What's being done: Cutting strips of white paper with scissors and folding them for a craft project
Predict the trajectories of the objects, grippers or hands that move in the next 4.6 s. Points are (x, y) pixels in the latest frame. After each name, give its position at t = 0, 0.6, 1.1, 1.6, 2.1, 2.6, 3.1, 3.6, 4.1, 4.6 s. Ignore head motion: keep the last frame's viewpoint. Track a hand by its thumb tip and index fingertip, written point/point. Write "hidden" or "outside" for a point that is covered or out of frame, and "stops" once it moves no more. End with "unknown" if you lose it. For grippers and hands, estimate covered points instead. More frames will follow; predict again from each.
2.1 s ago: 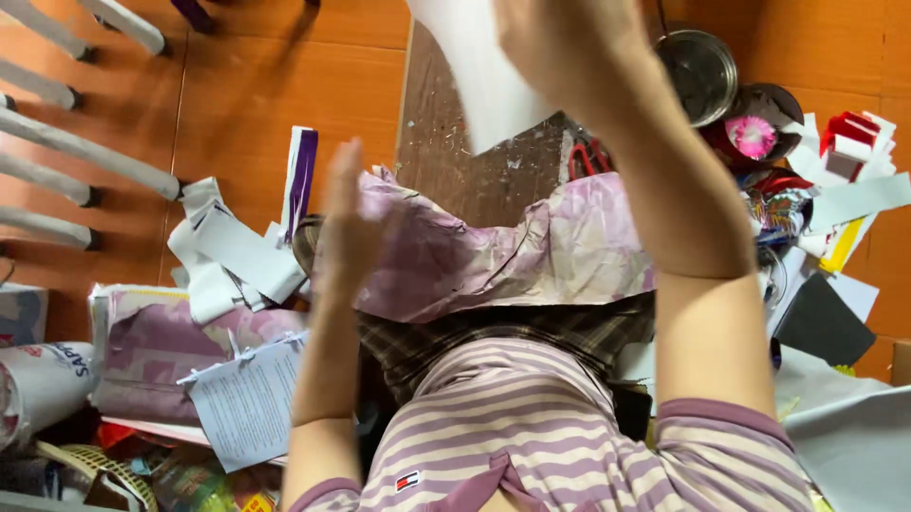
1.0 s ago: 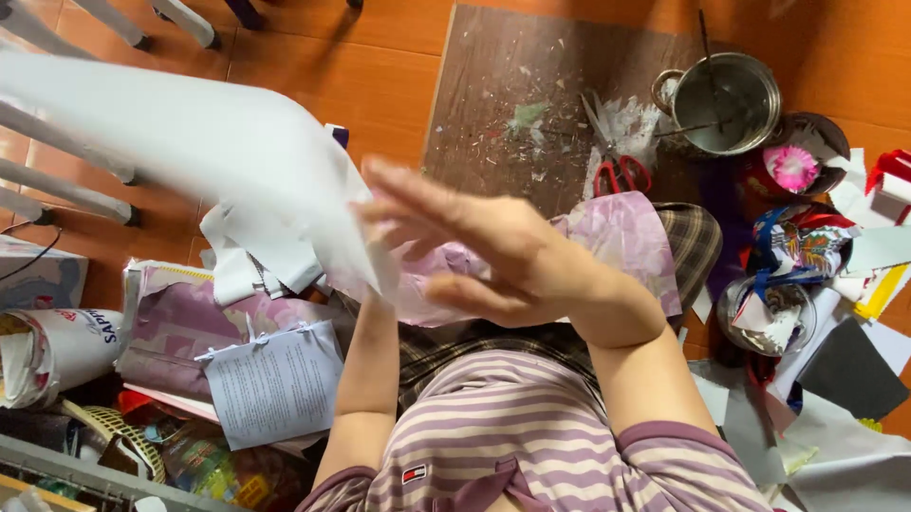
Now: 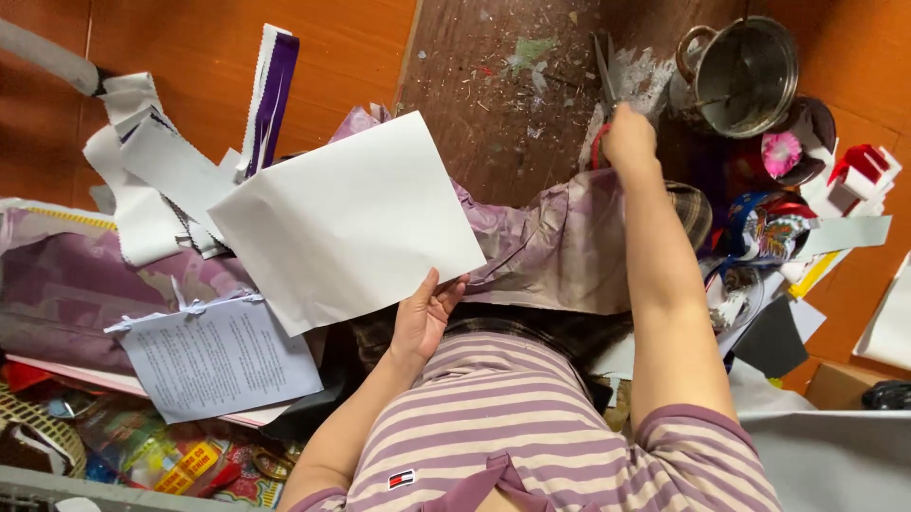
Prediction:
folded white paper sheet: (349, 223) (332, 210) (337, 210) (337, 213) (344, 225) (352, 213) (347, 208) (345, 215) (350, 219) (365, 222)
red-handled scissors: (609, 107) (566, 225) (474, 276) (468, 272) (460, 254) (467, 261) (458, 254) (446, 245) (442, 229) (450, 211)
left hand: (434, 272)/(442, 272) (432, 258)/(434, 255) (437, 254)/(432, 245) (441, 260)/(434, 250) (450, 270)/(445, 267) (427, 268)/(425, 269) (389, 140)/(391, 128) (393, 141)/(391, 135) (395, 145)/(394, 136) (405, 132)/(402, 136)
right hand: (603, 134)/(612, 111) (554, 235)/(547, 226) (479, 308)/(473, 286) (470, 296)/(470, 294) (461, 284)/(462, 284) (472, 287)/(474, 282) (466, 283)/(467, 264) (452, 269)/(461, 262) (445, 252)/(455, 248) (434, 238)/(445, 225)

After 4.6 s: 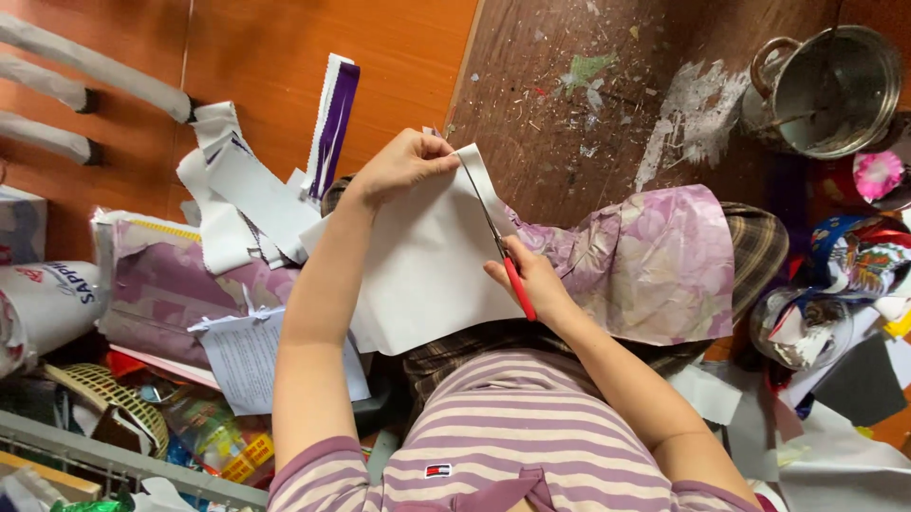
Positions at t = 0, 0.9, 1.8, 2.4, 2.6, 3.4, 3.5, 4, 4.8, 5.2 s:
folded white paper sheet: (420, 259) (402, 279) (296, 396) stops
red-handled scissors: (504, 253) (488, 235) (494, 234) (579, 209) (558, 214) (464, 296) (462, 296) (453, 311) (520, 235) (592, 210)
narrow white paper strips: hidden (482, 189) (495, 134) (512, 227) (513, 228) (373, 275) (369, 278) (399, 272) (467, 267) (484, 192)
left hand: (460, 168)/(457, 171) (461, 154)/(463, 141) (435, 84)/(437, 82) (505, 262)/(504, 224) (489, 241)/(503, 231) (377, 215)/(378, 197) (376, 223)/(378, 207) (395, 255)/(401, 275) (467, 274)/(475, 270) (420, 242)/(435, 248)
right hand: (483, 269)/(494, 256) (469, 249)/(481, 236) (478, 250)/(484, 231) (555, 216)/(552, 203) (493, 237)/(523, 215) (458, 336)/(442, 295) (457, 335)/(441, 297) (486, 338)/(428, 319) (478, 266)/(495, 227) (546, 236)/(560, 202)

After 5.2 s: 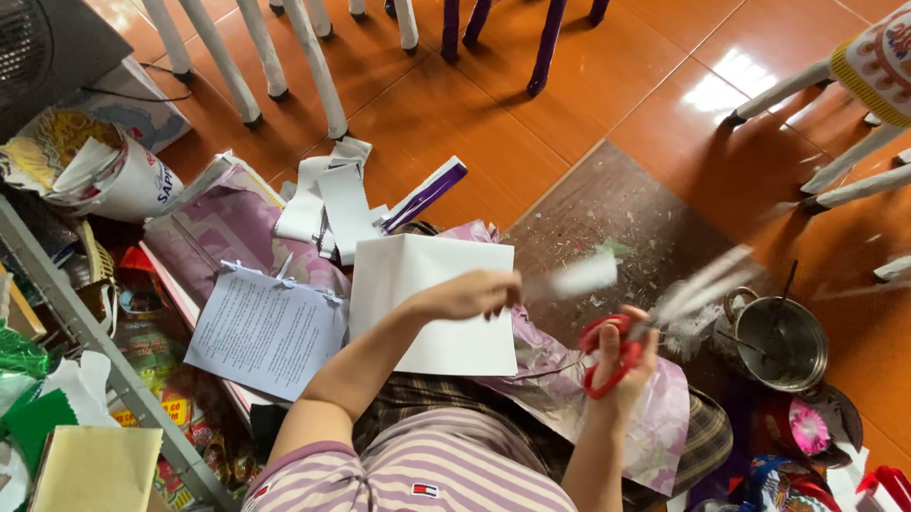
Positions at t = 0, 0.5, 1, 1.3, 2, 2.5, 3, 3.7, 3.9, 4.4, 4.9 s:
red-handled scissors: (648, 323) (509, 342) (509, 331) (505, 334) (505, 340) (510, 342) (514, 343) (526, 318) (530, 322) (571, 313) (569, 313)
narrow white paper strips: (572, 279) (497, 199) (500, 218) (501, 209) (495, 248) (504, 297) (511, 299) (520, 315) (523, 327) (548, 283) (552, 280)
left hand: (507, 294)/(515, 304) (497, 191)/(517, 197) (496, 201)/(516, 211) (494, 200)/(514, 215) (490, 192)/(510, 206) (497, 207)/(515, 222) (509, 236)/(506, 239) (531, 261)/(530, 260) (538, 269)/(534, 262) (527, 300)/(534, 306) (534, 291)/(529, 304)
right hand: (608, 326)/(622, 311) (495, 362)/(492, 327) (488, 336)/(495, 328) (482, 341)/(491, 328) (481, 349)/(493, 339) (481, 343)/(493, 332) (485, 343)/(496, 333) (500, 324)/(506, 330) (504, 323)/(510, 319) (551, 317)/(550, 311) (552, 314)/(551, 307)

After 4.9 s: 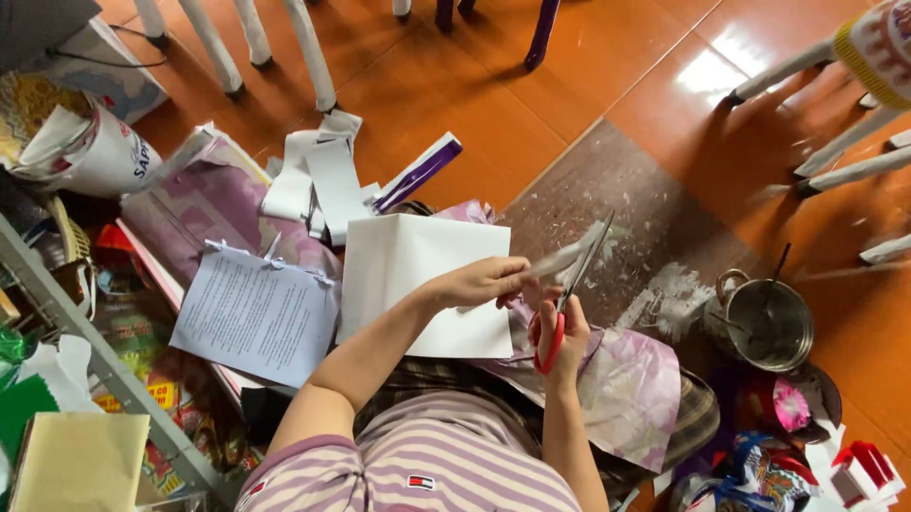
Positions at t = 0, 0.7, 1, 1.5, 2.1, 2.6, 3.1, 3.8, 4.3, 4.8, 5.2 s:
red-handled scissors: (564, 299) (516, 323) (511, 312) (506, 311) (507, 316) (506, 322) (510, 318) (525, 319) stops
narrow white paper strips: (548, 266) (509, 188) (506, 176) (506, 201) (510, 217) (507, 214) (511, 244) (529, 253) (539, 269) (530, 277) (534, 288)
left hand: (530, 277)/(525, 290) (511, 162)/(529, 178) (508, 169)/(524, 179) (503, 178)/(519, 193) (505, 175)/(520, 195) (505, 171)/(517, 189) (509, 186)/(520, 207) (527, 216)/(526, 215) (535, 244)/(540, 240) (528, 227)/(529, 228) (533, 244)/(537, 245)
right hand: (547, 300)/(545, 293) (505, 343)/(497, 311) (494, 331)/(493, 305) (486, 315)/(493, 307) (485, 317)/(493, 315) (483, 325)/(493, 319) (487, 321)/(497, 315) (507, 321)/(507, 317) (509, 316)/(513, 313) (504, 320)/(509, 308) (507, 313)/(513, 309)

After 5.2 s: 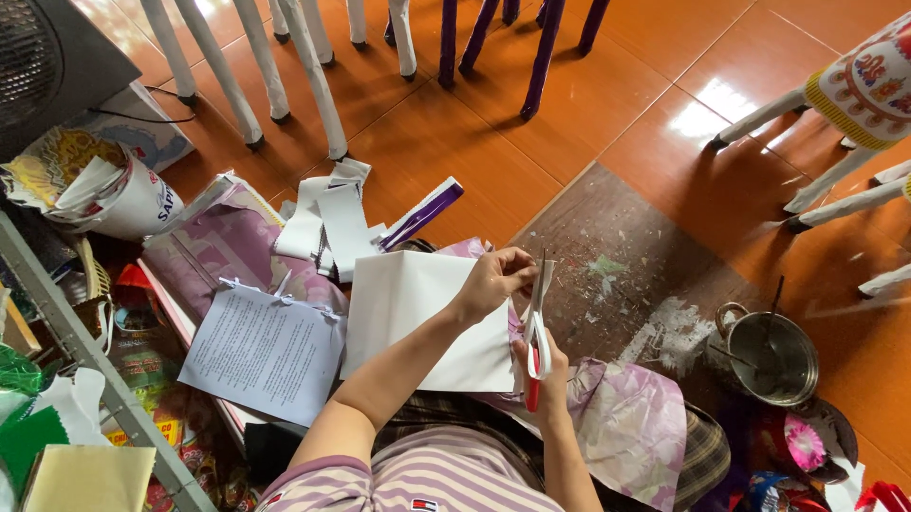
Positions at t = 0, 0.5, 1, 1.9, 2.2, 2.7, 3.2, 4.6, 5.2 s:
folded white paper sheet: (424, 320) (424, 320) (424, 320) (424, 320) (424, 320) (424, 320) (424, 320) (467, 296) (465, 301)
red-handled scissors: (535, 348) (536, 350) (593, 350) (686, 359) (659, 351) (643, 350) (618, 343) (551, 326) (555, 336)
narrow white paper strips: (538, 316) (538, 317) (522, 247) (596, 337) (531, 219) (425, 185) (416, 180) (449, 190) (449, 190)
left hand: (536, 273)/(540, 274) (533, 274)/(535, 275) (476, 218)/(478, 216) (541, 354)/(553, 356) (512, 252)/(521, 250) (409, 210)/(416, 205) (408, 219)/(401, 206) (496, 301)/(496, 307) (486, 381)/(494, 381)
right hand: (513, 342)/(519, 339) (512, 344)/(520, 345) (580, 339)/(580, 322) (655, 353)/(677, 345) (638, 346)/(649, 339) (625, 348)/(632, 340) (598, 341)/(606, 335) (514, 337)/(532, 325) (530, 354)/(541, 339)

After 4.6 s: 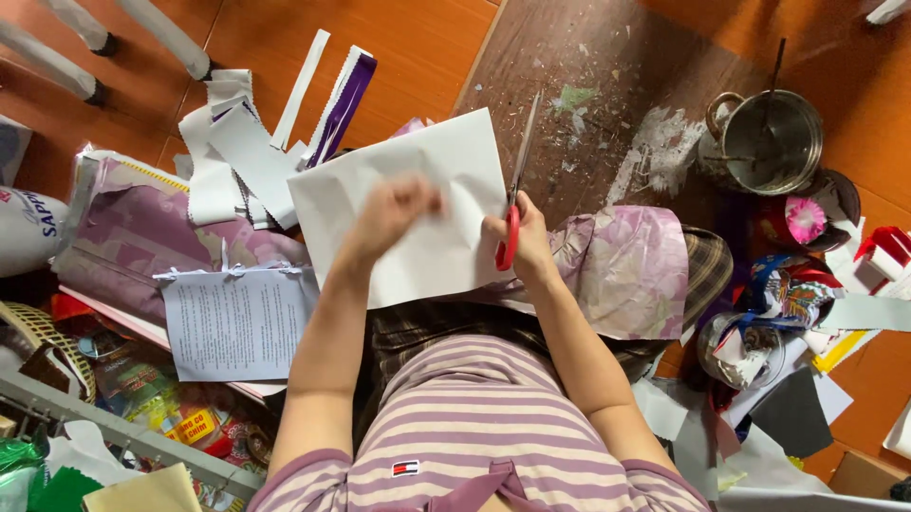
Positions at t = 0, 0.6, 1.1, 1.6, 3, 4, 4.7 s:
folded white paper sheet: (403, 208) (405, 211) (400, 200) (399, 205) (404, 227) (414, 229) (408, 233)
red-handled scissors: (514, 199) (520, 212) (548, 325) (520, 300) (520, 289) (511, 289) (500, 276)
left hand: (438, 202)/(441, 209) (463, 275)/(473, 269) (476, 261)/(483, 266) (479, 265)/(482, 262) (486, 286)/(496, 294) (469, 167)/(475, 166) (466, 175)/(469, 174)
right hand: (476, 225)/(493, 204) (498, 242)/(505, 220) (544, 339)/(531, 330) (501, 310)/(501, 292) (508, 302)/(506, 296) (502, 310)/(505, 291) (487, 288)/(489, 279)

